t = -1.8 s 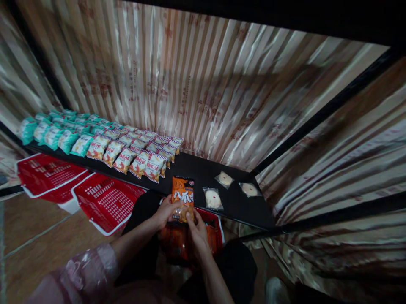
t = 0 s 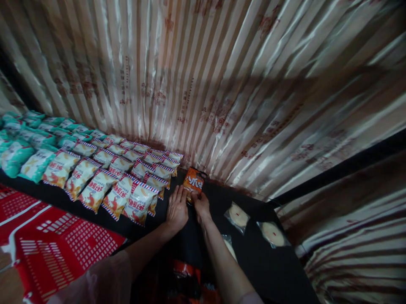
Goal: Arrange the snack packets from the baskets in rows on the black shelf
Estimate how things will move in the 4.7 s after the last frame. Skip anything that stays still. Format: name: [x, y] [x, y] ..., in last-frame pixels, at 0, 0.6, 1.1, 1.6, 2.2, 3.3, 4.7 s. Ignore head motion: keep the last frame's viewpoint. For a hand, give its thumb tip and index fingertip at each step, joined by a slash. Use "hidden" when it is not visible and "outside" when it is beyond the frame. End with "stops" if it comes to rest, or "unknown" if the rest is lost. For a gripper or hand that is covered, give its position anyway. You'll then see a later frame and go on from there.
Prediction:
orange snack packet: [193, 184] [191, 173] [187, 169] [186, 169] [185, 171] [184, 170] [184, 175]
left hand: [183, 205]/[186, 190] [183, 198]/[187, 185] [182, 194]/[185, 182] [182, 193]/[184, 182] [182, 191]/[183, 180] [182, 191]/[181, 180] [166, 252]/[175, 246]
right hand: [192, 192]/[194, 191] [191, 181]/[191, 181] [188, 178]/[190, 178] [187, 178]/[189, 177] [189, 181]/[193, 176] [188, 181]/[192, 176] outside/[139, 290]

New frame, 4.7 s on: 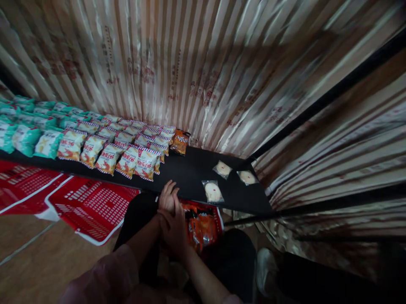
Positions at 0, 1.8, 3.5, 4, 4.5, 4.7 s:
orange snack packet: hidden [179, 226] [189, 227] [188, 229] [187, 232] [186, 233]
left hand: [173, 195]/[179, 191] [182, 235]/[181, 236] [189, 236]/[182, 224] unknown
right hand: [164, 217]/[159, 211] [174, 253]/[180, 232] unknown

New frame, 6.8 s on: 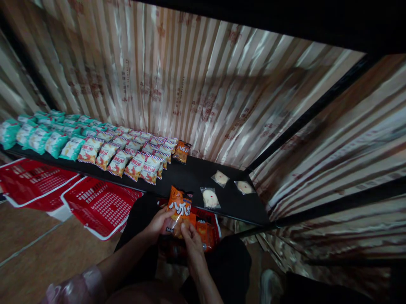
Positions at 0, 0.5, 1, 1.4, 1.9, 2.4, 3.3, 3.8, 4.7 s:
orange snack packet: [178, 212] [182, 205] [183, 193] [182, 186] [183, 180] [182, 173] [183, 159] [182, 157] [182, 156]
left hand: [178, 210]/[179, 209] [179, 205]/[178, 204] [181, 203]/[178, 196] [179, 194]/[177, 189] [179, 186]/[178, 181] [177, 180]/[177, 175] [180, 169]/[181, 161] [179, 167]/[182, 160] [178, 166]/[181, 159]
right hand: [183, 223]/[181, 218] [183, 216]/[182, 213] [184, 203]/[183, 202] [183, 198]/[184, 195] [182, 192]/[185, 189] [184, 183]/[185, 181] [183, 171]/[184, 169] [182, 167]/[183, 165] [181, 166]/[182, 164]

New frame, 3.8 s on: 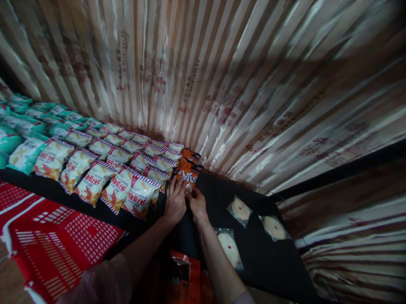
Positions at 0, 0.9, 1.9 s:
right hand: [186, 192]/[188, 187] [185, 191]/[186, 185] [189, 182]/[190, 181]

